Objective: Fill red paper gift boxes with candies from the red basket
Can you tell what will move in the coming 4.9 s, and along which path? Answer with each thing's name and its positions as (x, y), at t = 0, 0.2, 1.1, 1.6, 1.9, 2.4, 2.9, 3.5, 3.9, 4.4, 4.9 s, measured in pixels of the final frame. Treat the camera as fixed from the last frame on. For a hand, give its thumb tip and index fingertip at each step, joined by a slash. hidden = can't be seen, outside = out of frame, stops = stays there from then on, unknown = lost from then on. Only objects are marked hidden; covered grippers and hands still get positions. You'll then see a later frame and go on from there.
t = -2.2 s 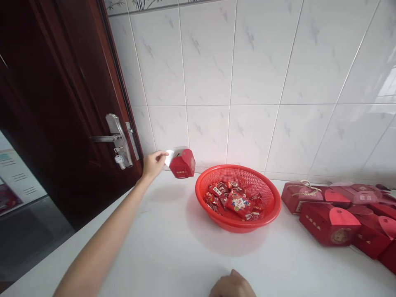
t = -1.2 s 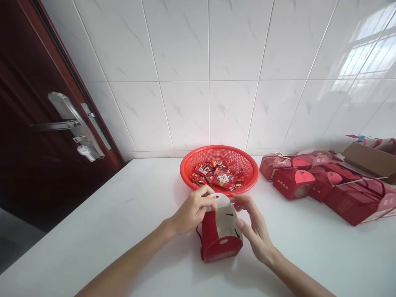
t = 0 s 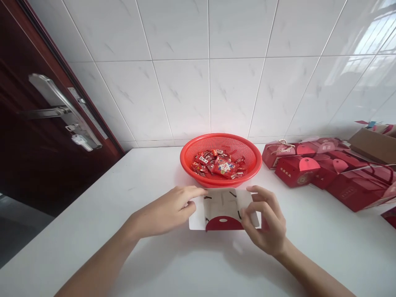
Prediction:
open red paper gift box: (223, 211) (221, 212) (216, 214) (217, 219) stops
dark red candy packets with white emblem: hidden hidden hidden hidden hidden hidden hidden (220, 151) (231, 150) (240, 156) (242, 158)
left hand: (193, 202)/(213, 201) (192, 203)/(206, 210) (220, 238)/(218, 192) (216, 203)/(214, 193) (210, 154)/(208, 157) (217, 166)/(215, 154) (219, 166)/(218, 161) (230, 148)/(228, 148) (241, 143)/(239, 146) (247, 152)/(243, 156) (240, 163)/(247, 154)
right hand: (247, 209)/(247, 216) (246, 213)/(245, 223) (235, 215)/(235, 209) (233, 219)/(233, 200) (238, 221)/(235, 203) (246, 199)/(240, 195) (243, 201)/(237, 199) (248, 193)/(242, 192) (252, 166)/(250, 164) (237, 160)/(238, 157) (247, 165)/(244, 153)

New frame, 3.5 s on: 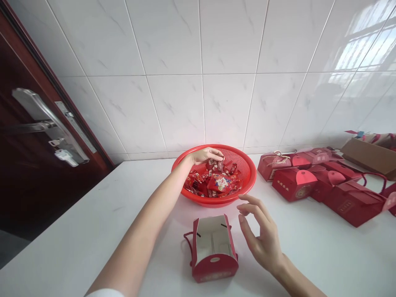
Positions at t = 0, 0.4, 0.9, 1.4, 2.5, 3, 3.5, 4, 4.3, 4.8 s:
dark red candy packets with white emblem: (215, 165) (226, 165) (235, 171) (238, 174) (244, 181) (243, 182) (243, 182) (243, 183) (243, 182) (248, 180)
small red and white candy: hidden hidden hidden hidden (204, 176) (212, 161) (209, 162) (206, 171) hidden hidden
left hand: (225, 162)/(223, 162) (236, 158)/(234, 161) (243, 168)/(239, 172) (235, 180)/(243, 169) (202, 186)/(200, 180) (212, 168)/(207, 168) (205, 162)/(211, 161) (206, 168)/(205, 169) (205, 171)/(205, 170) (202, 173)/(207, 171)
right hand: (245, 214)/(239, 213) (248, 183)/(246, 180) (233, 176)/(234, 172) (243, 181)/(240, 168) (243, 181)/(249, 177) (243, 182)/(243, 176) (243, 182)/(244, 177) (242, 183)/(244, 177) (243, 183)/(245, 177) (247, 181)/(250, 176)

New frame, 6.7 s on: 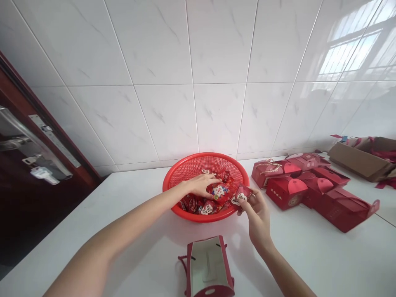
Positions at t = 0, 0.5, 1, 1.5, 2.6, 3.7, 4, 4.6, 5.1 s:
dark red candy packets with white emblem: (240, 196) (240, 197) (240, 198) (240, 197) (242, 195) (225, 167) (216, 162) (219, 165) (217, 168)
large red snack packet with colorful print: (218, 191) (210, 174) (200, 173) (201, 176) (201, 176) hidden hidden hidden hidden
left hand: (214, 200)/(222, 181) (208, 178)/(208, 175) (198, 177)/(199, 170) (208, 216)/(218, 206) (231, 197)/(232, 188) (216, 158)/(216, 165) (207, 155)/(207, 162) (213, 165)/(212, 163) (213, 168)/(214, 166)
right hand: (240, 196)/(242, 192) (240, 197)/(242, 192) (240, 198)/(242, 193) (239, 197)/(242, 192) (241, 195)/(243, 191) (223, 167)/(225, 164) (214, 163)/(215, 159) (215, 164)/(215, 161) (214, 170)/(214, 168)

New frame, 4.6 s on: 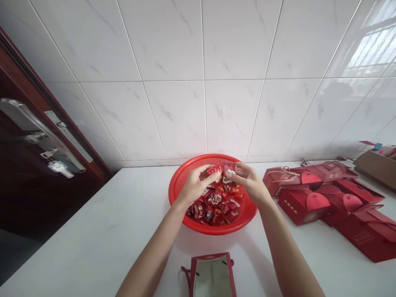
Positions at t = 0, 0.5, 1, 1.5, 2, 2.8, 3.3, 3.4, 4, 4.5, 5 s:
dark red candy packets with white emblem: (230, 172) (228, 176) (236, 173) (238, 172) (239, 171) (241, 169) stops
red candy packet with white lettering: hidden hidden hidden (209, 192) (214, 181) hidden hidden hidden hidden hidden hidden
dark candy packet with red edge: hidden hidden hidden hidden hidden hidden hidden hidden (223, 178) (228, 176) (232, 175)
left hand: (223, 173)/(222, 169) (224, 176)/(224, 173) (198, 224)/(211, 213) (213, 200)/(219, 199) (219, 186)/(220, 170) (208, 204)/(211, 207) (222, 218)/(222, 204) (222, 213)/(223, 205) (221, 172)/(218, 181) (224, 185)/(230, 185) (225, 216)/(221, 220)
right hand: (226, 172)/(225, 167) (225, 180)/(223, 175) (232, 176)/(234, 176) (234, 173)/(238, 177) (236, 170)/(234, 169) (237, 170)/(237, 168) (236, 173)/(237, 169) (236, 173)/(236, 169) (237, 169)/(236, 168) stops

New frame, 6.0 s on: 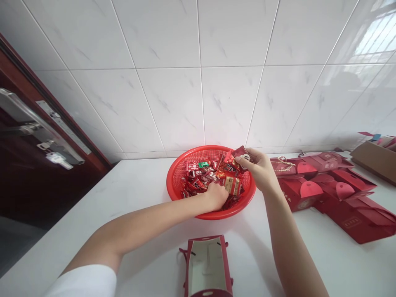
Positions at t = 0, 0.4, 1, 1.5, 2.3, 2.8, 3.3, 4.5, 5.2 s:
open red paper gift box: (207, 268) (207, 268) (207, 268) (207, 268) (207, 268) (207, 268) (209, 274) (210, 266) (211, 260)
dark red candy packets with white emblem: (240, 156) (243, 155) (242, 156) (241, 156) (236, 159) (220, 172) (198, 261) (194, 251) (205, 247)
dark candy packet with red edge: (230, 164) (232, 163) (231, 164) (230, 164) (225, 168) (211, 182) (191, 280) (191, 256) (204, 253)
small orange-red candy: hidden hidden hidden hidden (207, 176) (199, 182) (184, 239) (181, 240) (183, 242)
right hand: (233, 157)/(236, 156) (236, 158)/(239, 157) (235, 158)/(236, 157) (234, 158)/(236, 158) (229, 160)/(231, 159) (214, 177)/(218, 175) (203, 261)/(194, 265) (203, 243)/(194, 250) (217, 236)/(207, 244)

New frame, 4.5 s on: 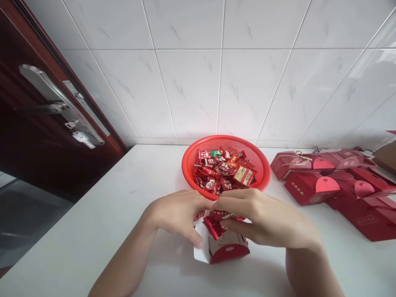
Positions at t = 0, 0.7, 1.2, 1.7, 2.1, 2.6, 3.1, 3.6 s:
open red paper gift box: (223, 242) (225, 237) (225, 235) (226, 234) (227, 233) stops
dark candy packet with red edge: (212, 229) (220, 229) (224, 226) hidden hidden hidden hidden hidden
small orange-red candy: (199, 216) (200, 219) (201, 219) (206, 211) (210, 206) (225, 222) hidden hidden
right hand: (224, 219)/(215, 224) (232, 216)/(223, 222) (230, 214)/(221, 220) (233, 216)/(217, 219) (227, 210)/(226, 210) (228, 209)/(229, 212) (243, 217)/(242, 220) (239, 219)/(245, 222)

